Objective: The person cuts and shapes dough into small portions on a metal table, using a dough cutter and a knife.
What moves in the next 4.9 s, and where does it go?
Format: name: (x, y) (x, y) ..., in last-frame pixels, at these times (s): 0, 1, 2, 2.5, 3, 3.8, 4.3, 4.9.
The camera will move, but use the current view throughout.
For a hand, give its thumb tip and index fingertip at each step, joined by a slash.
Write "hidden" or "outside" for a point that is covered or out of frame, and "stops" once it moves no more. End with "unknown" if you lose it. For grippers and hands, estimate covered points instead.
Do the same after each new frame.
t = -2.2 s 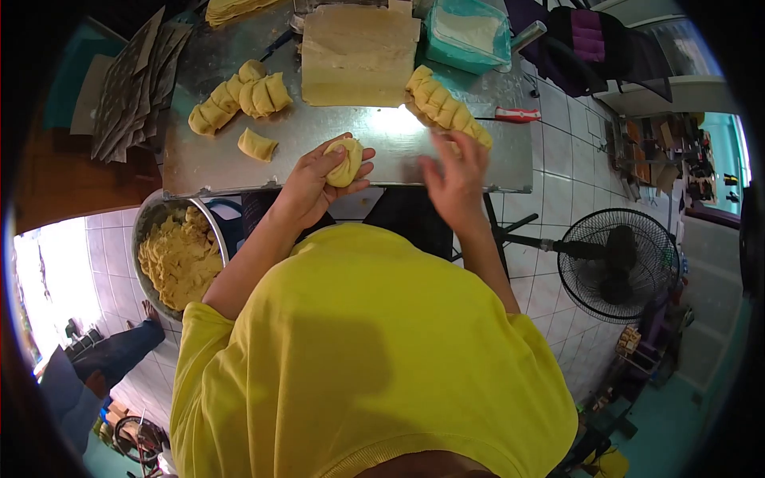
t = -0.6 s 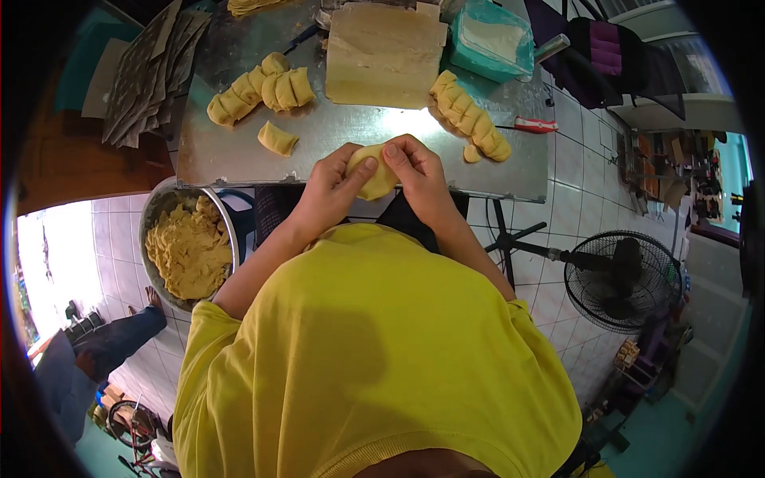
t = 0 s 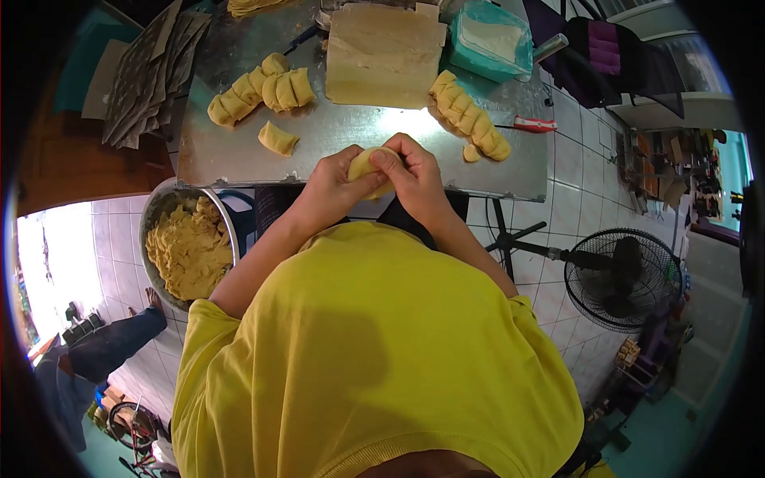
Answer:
yellow dough piece: (372, 171) (369, 168) hidden hidden (393, 120) (403, 117) stops
yellow dough piece: (279, 139) (279, 139) (279, 135) (282, 128) (341, 168) (363, 183) (366, 161) (371, 162)
left hand: (381, 176)/(374, 170) (367, 164)/(360, 146) (283, 140)/(275, 120) (287, 134)/(277, 113) (331, 149)/(352, 156) (375, 180)/(378, 175) (367, 152)/(377, 148) (364, 166)/(368, 146)
right hand: (374, 156)/(377, 161) (384, 151)/(386, 156) (326, 139)/(327, 96) (347, 131)/(356, 99) (400, 119)/(396, 97) (415, 174)/(416, 169) (409, 173)/(413, 140) (378, 182)/(379, 146)

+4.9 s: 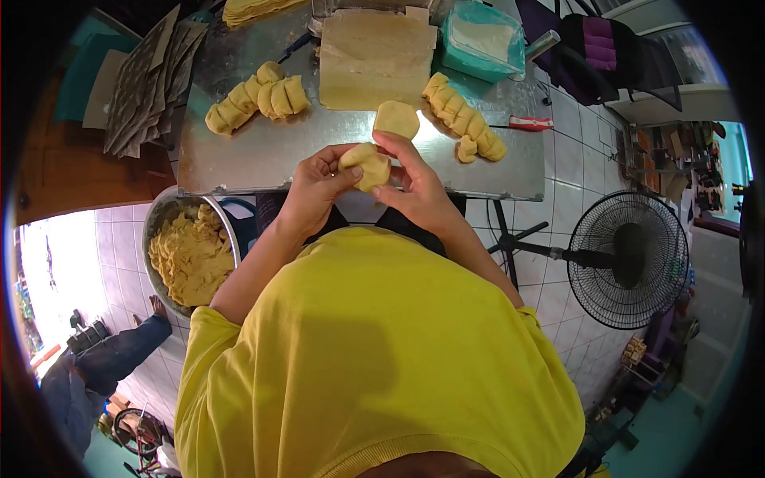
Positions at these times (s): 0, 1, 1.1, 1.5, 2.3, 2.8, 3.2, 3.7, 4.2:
yellow dough piece: (365, 166) (354, 171) (355, 171) (352, 166) (363, 170) (366, 163) (358, 171) (349, 169) (341, 166)
left hand: (358, 170)/(362, 150) (353, 182)/(360, 152) (357, 186)/(362, 151) (345, 171)/(348, 153) (358, 183)/(354, 139) (364, 172)/(361, 147) (357, 174)/(352, 159) (361, 175)/(342, 142) (336, 168)/(332, 159)
right hand: (371, 185)/(371, 150) (364, 178)/(364, 152) (364, 176)/(363, 157) (359, 180)/(357, 161) (370, 158)/(370, 153) (365, 164)/(367, 147) (362, 166)/(362, 159) (355, 157)/(360, 151) (344, 163)/(348, 160)

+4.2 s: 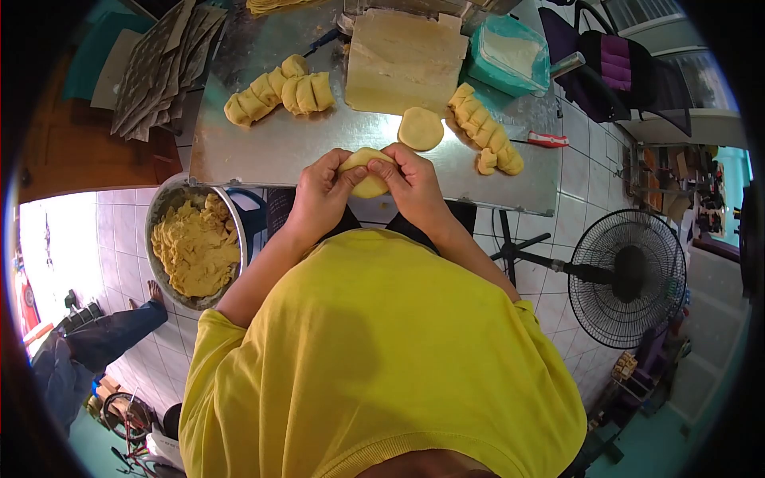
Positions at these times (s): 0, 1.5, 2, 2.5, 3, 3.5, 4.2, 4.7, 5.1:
yellow dough piece: (368, 171) (345, 162) (354, 157) (363, 153) (372, 149) (423, 126) stops
yellow dough piece: (322, 91) (322, 91) (322, 91) (323, 99) (325, 107) (331, 122) (362, 153) (385, 160) (373, 168)
left hand: (362, 172)/(357, 162) (332, 159)/(334, 150) (242, 146)/(244, 135) (309, 90)/(307, 68) (322, 118)/(316, 94) (332, 127)/(322, 107) (353, 161)/(360, 142) (378, 186)/(387, 145) (370, 169)/(372, 153)
right hand: (371, 167)/(374, 164) (345, 152)/(344, 143) (293, 187)/(277, 144) (298, 152)/(298, 109) (373, 150)/(377, 137) (370, 143)/(377, 111) (382, 166)/(370, 154) (386, 170)/(391, 151) (387, 187)/(385, 155)

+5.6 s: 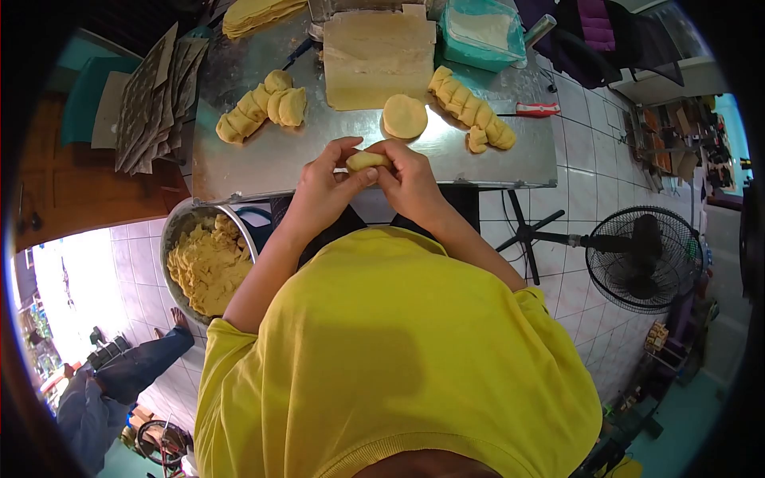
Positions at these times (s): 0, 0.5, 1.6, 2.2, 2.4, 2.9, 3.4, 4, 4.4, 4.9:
yellow dough piece: (367, 160) (360, 167) (350, 178) (329, 177) (312, 179) (279, 168) (331, 131) (341, 140) (342, 148) (337, 150)
left hand: (362, 166)/(361, 144) (355, 164)/(356, 152) (351, 159)/(371, 169) (334, 160)/(348, 165) (317, 161)/(327, 162) (284, 160)/(292, 144) (315, 135)/(317, 111) (341, 143)/(342, 135) (346, 155)/(340, 149) (331, 143)/(333, 144)
right hand: (368, 167)/(369, 150) (367, 166)/(365, 149) (362, 190)/(348, 165) (335, 176)/(327, 158) (321, 162)/(315, 156) (310, 98)/(291, 72) (339, 135)/(336, 115) (345, 134)/(345, 125) (339, 140)/(343, 132) (336, 138)/(337, 136)

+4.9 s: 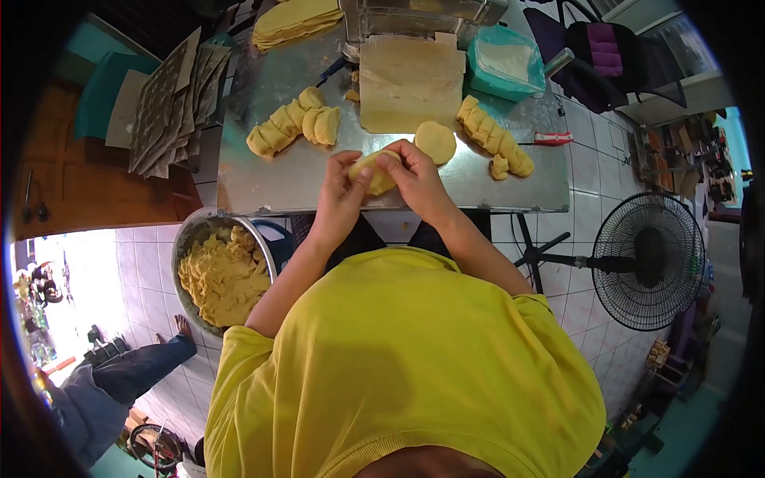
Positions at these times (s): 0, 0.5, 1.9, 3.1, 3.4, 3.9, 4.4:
yellow dough piece: (375, 172) (371, 176) hidden (433, 142) stops
yellow dough piece: (326, 125) (326, 125) (326, 125) (327, 147) (322, 162) (367, 184) (394, 180)
left hand: (371, 165)/(370, 166) (373, 173)/(367, 159) (279, 165)/(280, 152) (321, 160)/(319, 150) (314, 158)/(299, 143) (365, 166)/(383, 165) (393, 178)/(398, 161)
right hand: (375, 161)/(374, 159) (379, 171)/(374, 157) (324, 200)/(309, 157) (347, 155)/(332, 134) (340, 143)/(333, 127) (384, 173)/(370, 162) (409, 180)/(408, 166)

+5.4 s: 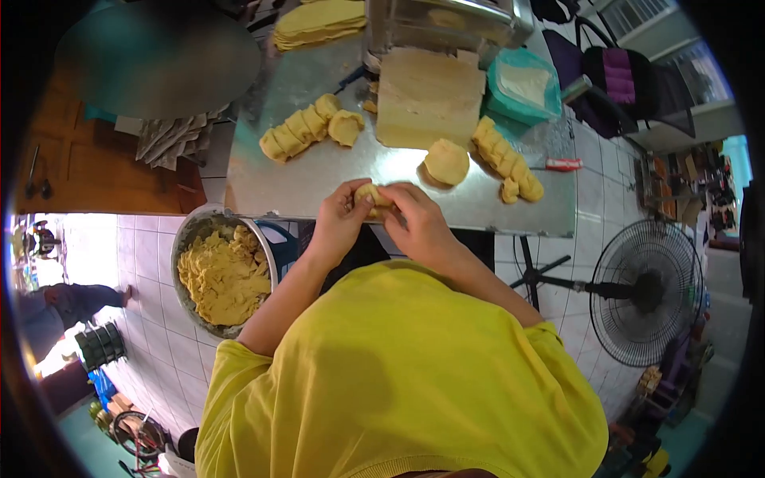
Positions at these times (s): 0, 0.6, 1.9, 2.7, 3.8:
yellow dough piece: (373, 200) (362, 205) (379, 220) (392, 213) (370, 220)
left hand: (370, 196)/(370, 182) (356, 218)/(352, 198) (373, 232)/(370, 209) (387, 200)/(400, 203) (380, 212)/(388, 212)
right hand: (388, 216)/(383, 193) (368, 212)/(365, 203) (383, 214)/(375, 207) (398, 219)/(389, 196) (395, 215)/(385, 204)

